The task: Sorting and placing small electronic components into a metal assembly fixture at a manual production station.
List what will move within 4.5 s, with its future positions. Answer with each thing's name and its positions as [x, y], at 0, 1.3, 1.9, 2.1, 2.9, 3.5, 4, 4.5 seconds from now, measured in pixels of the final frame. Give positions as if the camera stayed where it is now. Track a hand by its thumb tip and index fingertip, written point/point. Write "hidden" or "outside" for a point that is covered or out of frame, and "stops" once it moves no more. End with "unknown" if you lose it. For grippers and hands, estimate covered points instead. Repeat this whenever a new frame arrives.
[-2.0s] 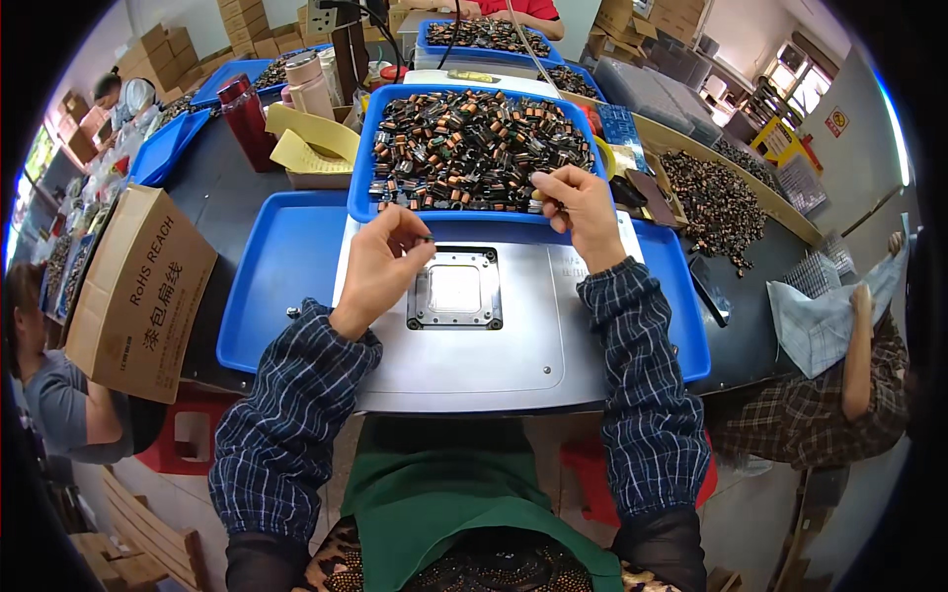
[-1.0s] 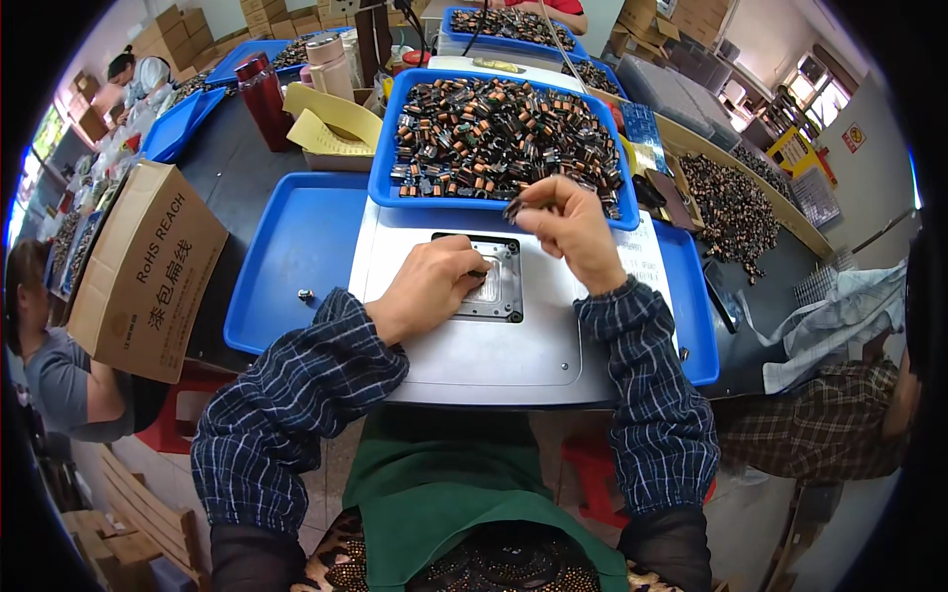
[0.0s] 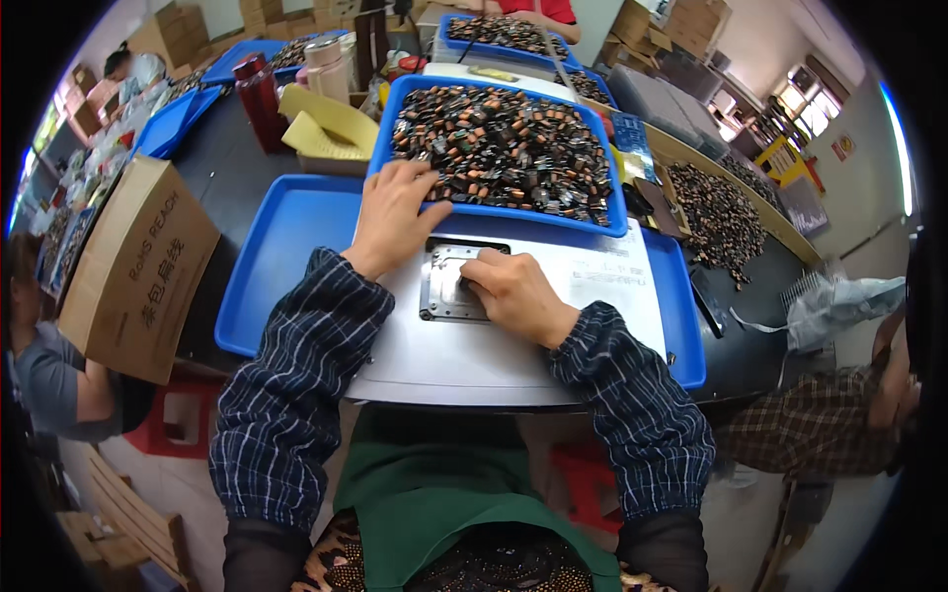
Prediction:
small black and copper inductor: hidden [571, 178] [467, 279] [467, 278] [468, 278] [467, 280] [464, 281] hidden
small black and copper inductor: hidden hidden hidden hidden hidden [432, 197] [433, 240] [458, 256]
left hand: [442, 203]/[435, 174] [448, 198]/[440, 189] [460, 207]/[453, 186] [460, 209]/[452, 194] [458, 214]/[461, 192] [442, 206]/[445, 191] [445, 245]/[449, 225] [457, 263]/[462, 244]
right hand: [474, 284]/[467, 274] [573, 184]/[567, 167] [474, 281]/[462, 270] [472, 282]/[467, 273] [474, 281]/[466, 272] [475, 285]/[466, 274] [478, 280]/[469, 273] [549, 184]/[557, 167]

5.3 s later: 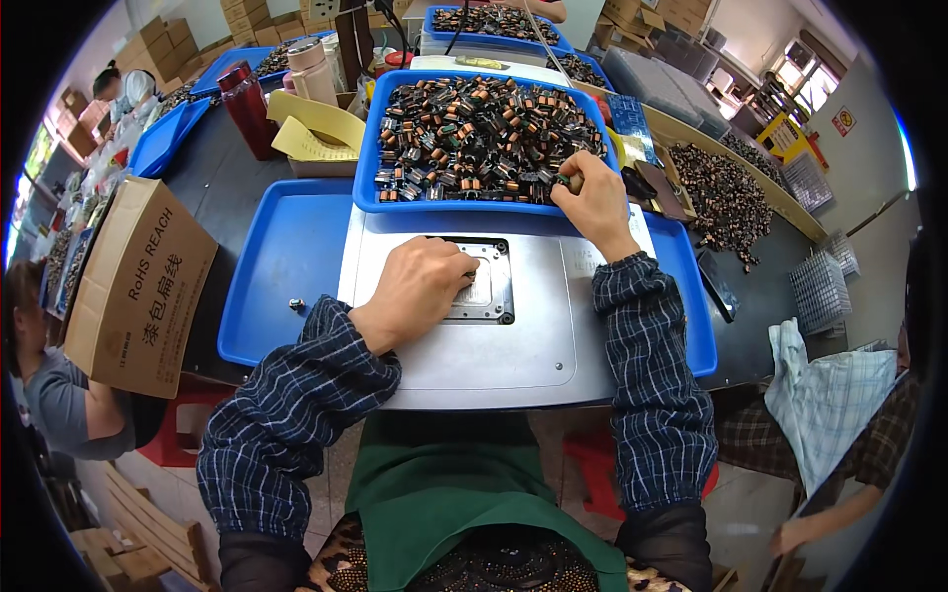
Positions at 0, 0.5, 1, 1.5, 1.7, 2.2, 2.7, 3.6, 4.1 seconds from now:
small black and copper inductor: [564, 181] [545, 174] [490, 224] [491, 222] [489, 225] [490, 229] [492, 233] [481, 249] [475, 259]
left hand: [464, 279]/[470, 266] [465, 287]/[471, 274] [456, 286]/[475, 270] [260, 394]/[351, 72] [247, 562]/[249, 172] unknown
right hand: [558, 188]/[567, 178] [547, 178]/[551, 169] [494, 232]/[490, 213] [492, 225]/[490, 207] [494, 233]/[494, 217] [497, 241]/[494, 224] [497, 241]/[495, 223] [513, 240]/[513, 222] [482, 269]/[474, 251]

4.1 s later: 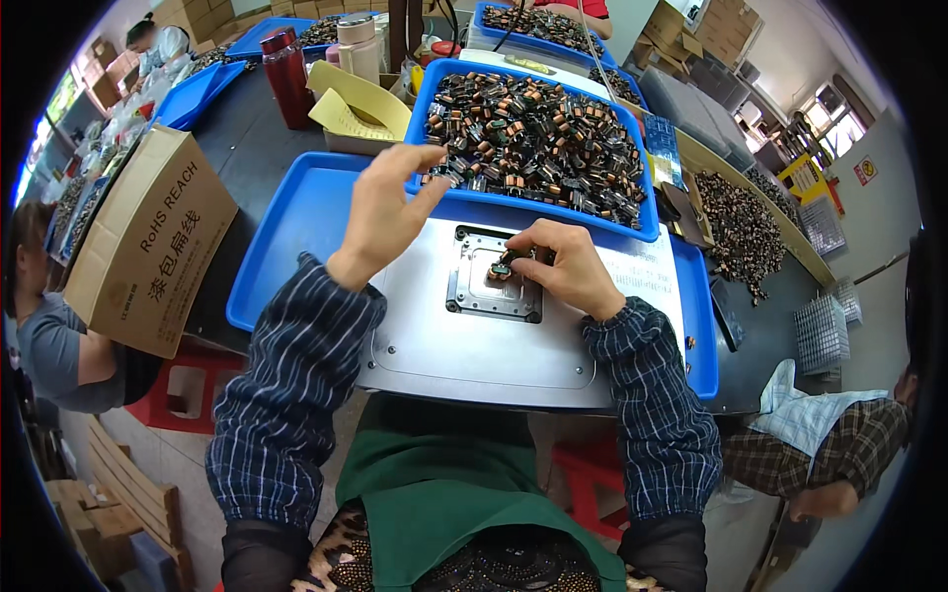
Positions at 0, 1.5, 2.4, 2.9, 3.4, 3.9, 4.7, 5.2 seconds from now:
small black and copper inductor: hidden hidden [503, 187] [491, 259] [503, 274] [352, 268] hidden hidden
small black and copper inductor: hidden hidden hidden [637, 192] [528, 240] [502, 268] hidden hidden
left hand: [443, 182]/[440, 153] [375, 198]/[374, 179] [513, 192]/[515, 176] [490, 268]/[499, 252] [498, 277]/[505, 266] [344, 238]/[343, 222] [513, 175]/[520, 157] [479, 201]/[494, 186]
right hand: [517, 266]/[512, 247] [508, 276]/[502, 262] [664, 210]/[672, 197] [635, 195]/[638, 190] [532, 248]/[528, 227] [506, 274]/[498, 257] [616, 179]/[613, 172] [596, 200]/[609, 195]

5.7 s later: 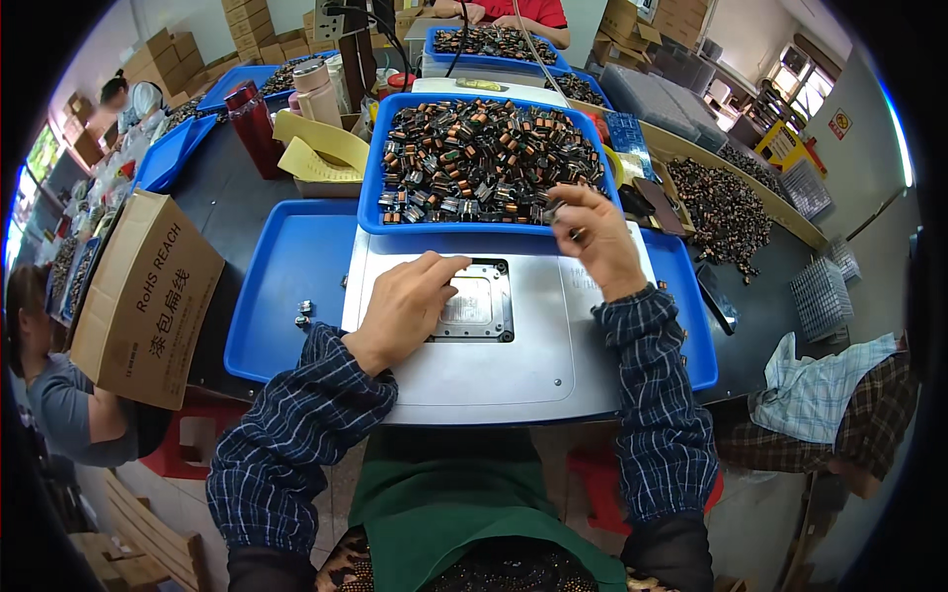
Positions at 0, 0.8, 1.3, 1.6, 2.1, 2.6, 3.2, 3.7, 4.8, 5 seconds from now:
small black and copper inductor: [403, 252] [343, 283] stops
small black and copper inductor: [552, 212] [465, 300] hidden hidden hidden hidden hidden hidden hidden hidden
small black and copper inductor: hidden [444, 273] [472, 300] [463, 298] hidden hidden hidden hidden hidden hidden
small black and copper inductor: hidden hidden hidden hidden [534, 196] [523, 211] [487, 245] [482, 261] [463, 298] [462, 299]
small black and copper inductor: hidden hidden hidden hidden hidden [461, 216] [471, 294] [474, 295] hidden hidden
left hand: [450, 291]/[464, 272] [437, 282]/[448, 264] [463, 301]/[479, 286] [454, 304]/[469, 288] [370, 239]/[371, 226] [464, 229]/[464, 211] [461, 303]/[472, 288] [466, 304]/[476, 290] [412, 253]/[420, 232] [422, 258]/[430, 238]
right hand: [560, 213]/[551, 197] [473, 301]/[466, 287] [529, 201]/[535, 200] [530, 208]/[546, 194] [536, 197]/[542, 191] [534, 206]/[525, 198] [493, 252]/[484, 230] [490, 269]/[481, 248] [470, 299]/[458, 291] [471, 301]/[458, 294]

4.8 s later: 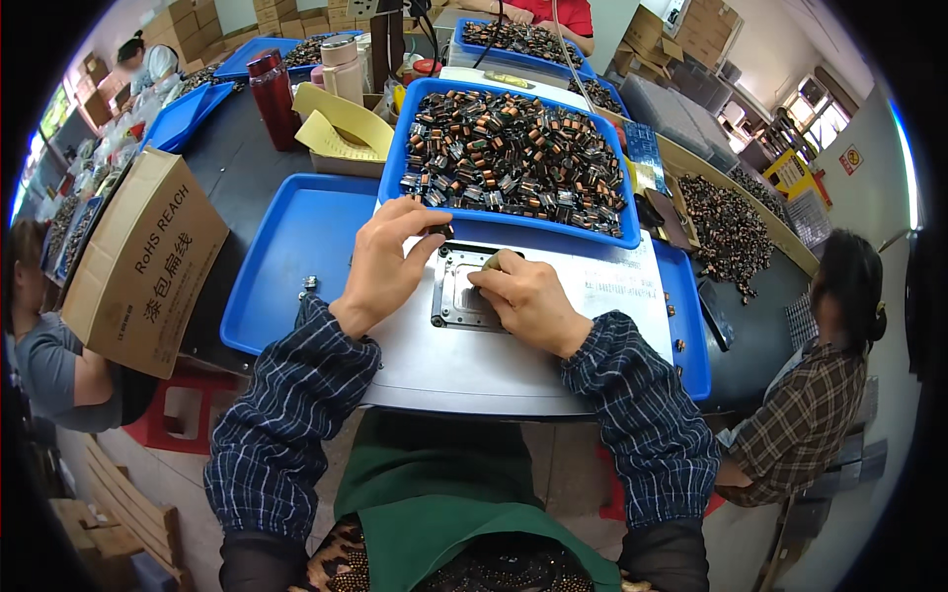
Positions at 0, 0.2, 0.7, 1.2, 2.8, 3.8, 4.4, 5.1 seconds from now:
small black and copper inductor: [443, 231] [452, 238] [478, 282] [485, 285] hidden hidden hidden hidden
small black and copper inductor: hidden hidden hidden hidden [475, 290] [489, 267] [475, 293] hidden
left hand: [433, 236]/[445, 216] [443, 242]/[453, 223] [468, 284]/[479, 270] [477, 289]/[487, 276] [446, 245]/[457, 239] [461, 214]/[465, 196] [471, 188]/[471, 178] [461, 261]/[470, 239]
right hand: [485, 289]/[474, 279] [487, 291]/[474, 283] [607, 214]/[609, 197] [650, 216]/[653, 207] [481, 298]/[476, 282] [489, 277]/[485, 260] [483, 296]/[474, 281] [589, 197]/[580, 177]

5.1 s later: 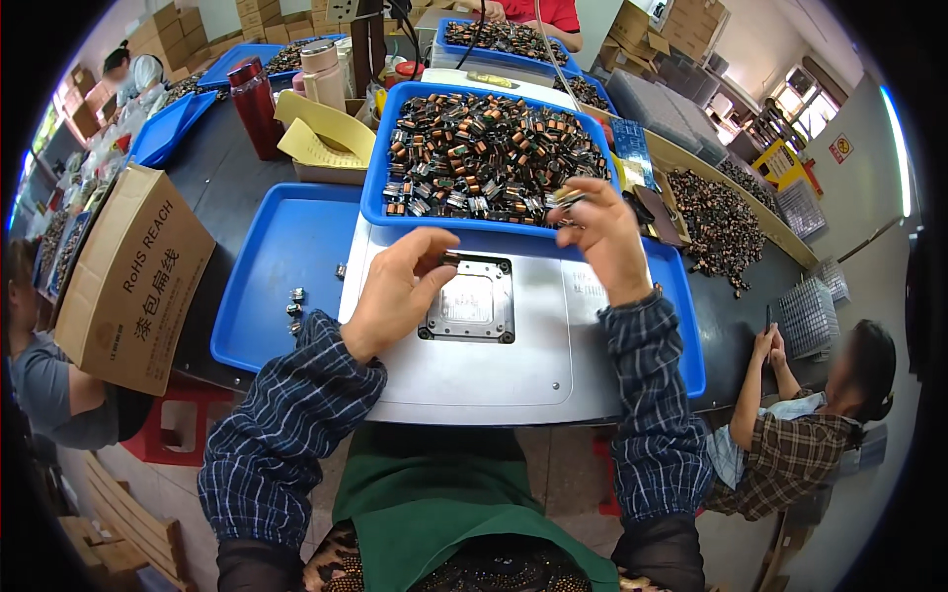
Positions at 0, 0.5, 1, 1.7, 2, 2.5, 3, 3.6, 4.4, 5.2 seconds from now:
small black and copper inductor: [447, 262] [470, 299] hidden hidden hidden hidden hidden hidden hidden hidden
small black and copper inductor: hidden hidden [549, 217] [471, 291] [469, 295] [483, 251] hidden hidden hidden hidden
small black and copper inductor: hidden hidden hidden hidden hidden hidden hidden [474, 289] [329, 251] hidden
small black and copper inductor: hidden hidden hidden hidden hidden hidden hidden [503, 234] [472, 288] [466, 294]
left hand: [449, 269]/[457, 247] [459, 302]/[475, 287] [462, 300]/[480, 288] [321, 262]/[323, 242] [432, 202]/[432, 178] [438, 187]/[444, 174] [444, 178]/[444, 171] [468, 296]/[479, 282] [330, 259]/[330, 239] [460, 213]/[453, 197]
right hand: [577, 199]/[568, 179] [545, 218]/[557, 211] [545, 212]/[546, 219] [475, 295]/[477, 285] [471, 299]/[474, 289] [490, 254]/[486, 254] [508, 190]/[527, 180] [509, 236]/[502, 214] [477, 294]/[469, 276] [469, 301]/[466, 290]

